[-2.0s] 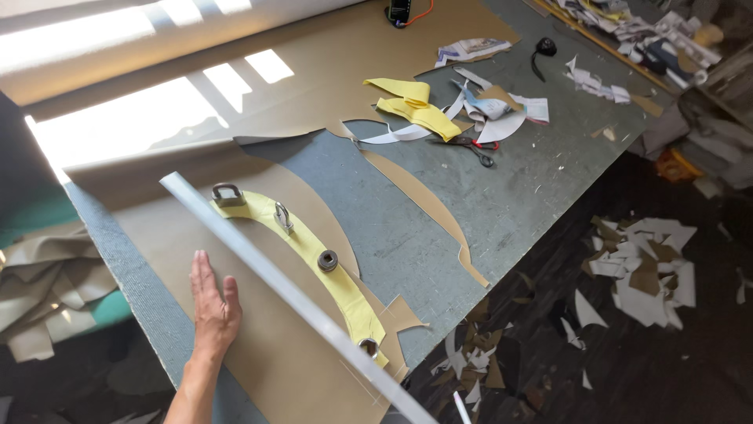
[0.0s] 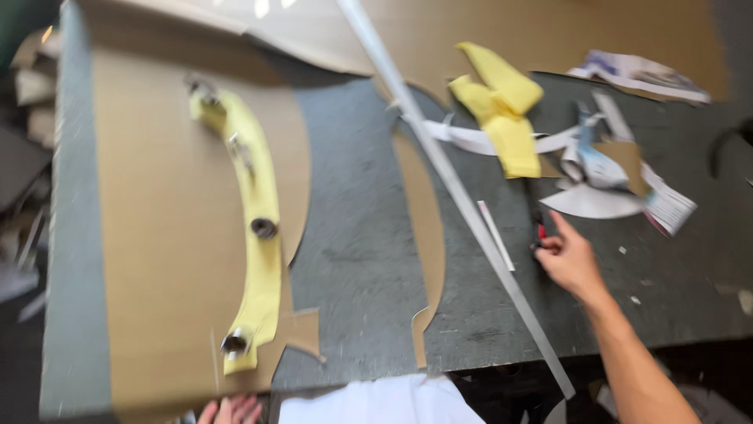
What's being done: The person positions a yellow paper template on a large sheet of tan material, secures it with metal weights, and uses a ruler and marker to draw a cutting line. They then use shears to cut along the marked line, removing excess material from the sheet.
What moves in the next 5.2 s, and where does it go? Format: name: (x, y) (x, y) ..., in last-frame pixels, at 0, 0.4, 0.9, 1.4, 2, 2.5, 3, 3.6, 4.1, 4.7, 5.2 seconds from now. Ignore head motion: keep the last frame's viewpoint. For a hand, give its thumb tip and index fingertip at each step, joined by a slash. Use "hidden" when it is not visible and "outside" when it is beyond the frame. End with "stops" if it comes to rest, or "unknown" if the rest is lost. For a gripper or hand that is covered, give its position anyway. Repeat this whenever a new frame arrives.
black shears with red handle: (539, 224) (375, 348) outside outside outside outside outside outside outside outside outside
large tan leather sheet: (177, 224) (164, 273) (153, 306) (153, 313) (150, 315) (145, 319) (140, 323) (107, 247) stops
right hand: (543, 249)/(553, 213) (439, 362)/(408, 332) outside/(353, 408) outside/(332, 403) outside/(332, 403) outside/(316, 415) outside/(305, 419) outside outside outside outside

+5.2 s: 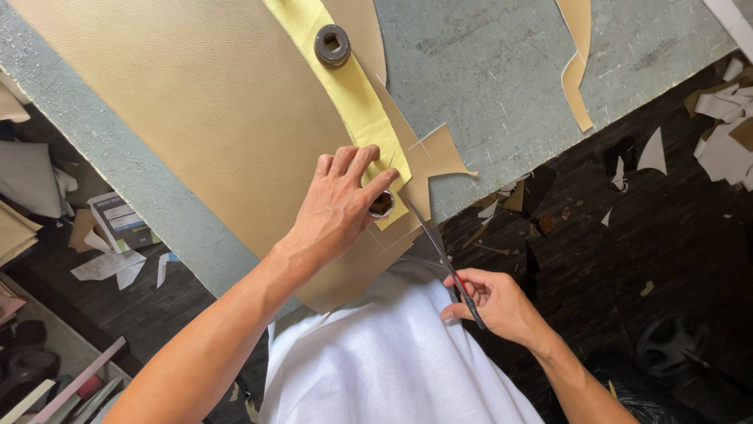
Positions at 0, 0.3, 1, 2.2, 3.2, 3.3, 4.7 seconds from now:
black shears with red handle: (446, 261) (445, 260) (412, 265) (350, 269) (355, 257) (356, 257) (433, 247)
left hand: (373, 220)/(395, 172) (370, 219)/(395, 173) (361, 216)/(394, 173) (346, 217)/(388, 178) (347, 215)/(387, 178) (346, 217)/(387, 179) (357, 221)/(390, 173)
right hand: (445, 316)/(447, 292) (440, 313)/(447, 292) (396, 319)/(404, 304) (313, 295)/(319, 303) (317, 281)/(323, 288) (318, 279)/(324, 285) (418, 294)/(426, 281)

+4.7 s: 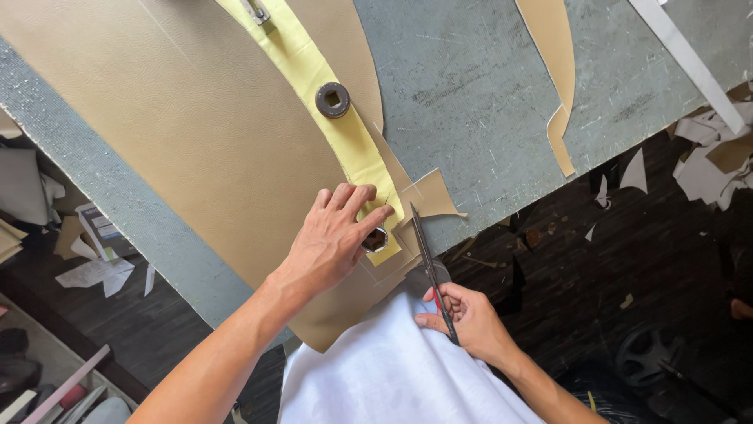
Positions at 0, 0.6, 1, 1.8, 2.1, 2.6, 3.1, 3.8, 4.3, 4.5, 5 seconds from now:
black shears with red handle: (432, 274) (435, 269) (429, 257) (427, 238) (421, 226) (420, 216) (421, 210) (420, 198) (415, 184) (413, 181) (406, 164)
left hand: (357, 253)/(390, 208) (360, 253)/(390, 207) (358, 251)/(388, 207) (361, 242)/(387, 205) (361, 241)/(386, 204) (361, 163)/(331, 107) (352, 118)/(324, 72) (357, 137)/(326, 77) (356, 133)/(322, 79) (356, 133)/(318, 72) (353, 130)/(312, 66)
right hand: (418, 323)/(426, 308) (422, 315)/(432, 303) (418, 304)/(429, 290) (414, 285)/(427, 273) (409, 273)/(422, 261) (410, 266)/(423, 254) (411, 259)/(424, 245) (411, 249)/(425, 237) (406, 233)/(420, 221) (405, 230)/(418, 218) (396, 211)/(409, 200)

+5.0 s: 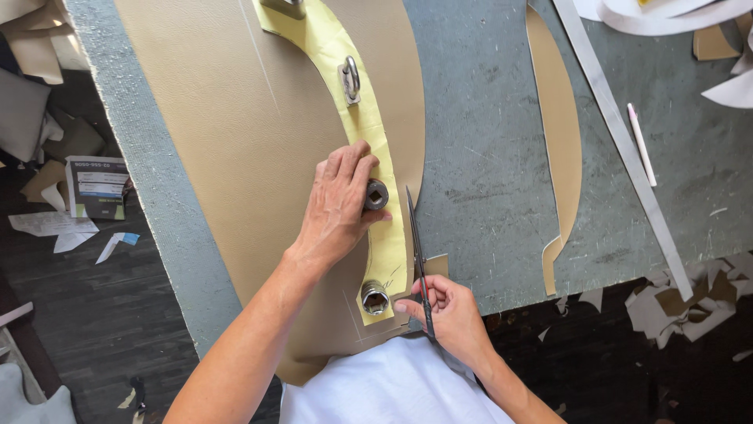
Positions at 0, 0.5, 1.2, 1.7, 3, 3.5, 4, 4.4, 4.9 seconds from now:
black shears with red handle: (419, 261) (419, 237) (411, 189) (407, 162) (393, 77) (392, 54) (387, 33) (389, 13) outside
dark metal socket: (375, 196) (377, 194) (376, 190) (376, 187) (363, 134) stops
large metal weight with rusty handle: (284, 7) (284, 7) (284, 7) (284, 7) (284, 7) (284, 7) (293, 17) (298, 19) (303, 15)
left hand: (387, 222)/(375, 161) (386, 220)/(376, 161) (384, 215)/(375, 155) (381, 206)/(373, 148) (327, 142)/(323, 92) outside outside outside outside
right hand: (396, 303)/(410, 294) (398, 278)/(410, 268) (390, 234)/(404, 226) (390, 209)/(402, 200) (383, 126)/(397, 122) (386, 101)/(400, 98) (391, 83)/(405, 77) (393, 61)/(406, 57) (400, 25)/(409, 26)

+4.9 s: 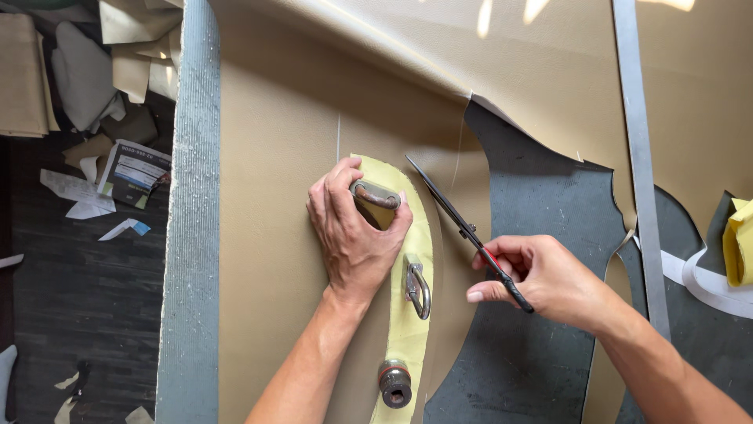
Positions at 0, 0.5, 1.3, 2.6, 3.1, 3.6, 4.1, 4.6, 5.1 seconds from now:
black shears with red handle: (468, 232) (476, 211) (481, 181) (454, 156) (450, 154) (439, 192) outside outside outside
large metal weight with rusty handle: (375, 200) (380, 201) (385, 200) (384, 198) (385, 197) (356, 193) (354, 142) (341, 142) hidden
left hand: (399, 199)/(358, 169) (400, 197)/(360, 166) (400, 194)/(359, 163) (401, 195)/(357, 164) (402, 193)/(358, 162) (389, 194)/(348, 164) (380, 174)/(345, 122) (367, 154)/(316, 99) outside
right hand: (471, 297)/(480, 279) (486, 273)/(501, 254) (506, 243)/(519, 216) (488, 218)/(503, 184) (473, 217)/(487, 180) (458, 262)/(498, 231) outside outside outside

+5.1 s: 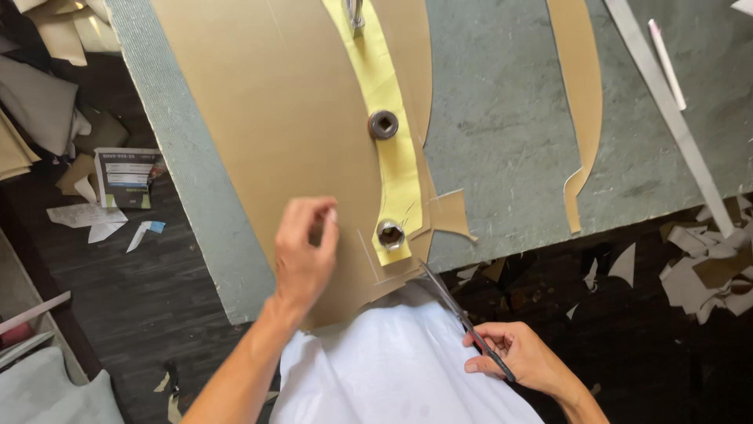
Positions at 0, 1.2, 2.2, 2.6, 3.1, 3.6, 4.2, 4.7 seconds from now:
black shears with red handle: (465, 322) (394, 337) (391, 325) (387, 312) (378, 303) (400, 322) (400, 322) (403, 341)
shiny silver socket: (391, 236) (391, 236) (391, 236) (391, 236) (391, 236) (387, 231) (389, 268) (389, 268)
dark metal socket: (384, 125) (384, 125) (384, 125) (384, 125) (384, 125) (384, 125) (384, 111) (404, 109)
large tan leather sheet: (294, 118) (305, 130) (291, 140) (288, 143) (276, 148) (261, 122) stops
left hand: (330, 210)/(329, 199) (340, 290)/(341, 279) (338, 294)/(339, 282) (338, 294)/(338, 281) (337, 294)/(339, 282) (366, 243)/(381, 214) (382, 134)/(374, 90) (364, 260)/(358, 222)
right hand: (468, 367)/(470, 348) (377, 389)/(387, 361) (371, 376)/(386, 355) (367, 363)/(383, 344) (360, 358)/(376, 340) (377, 365)/(388, 354) (375, 365)/(388, 351) (379, 385)/(392, 366)

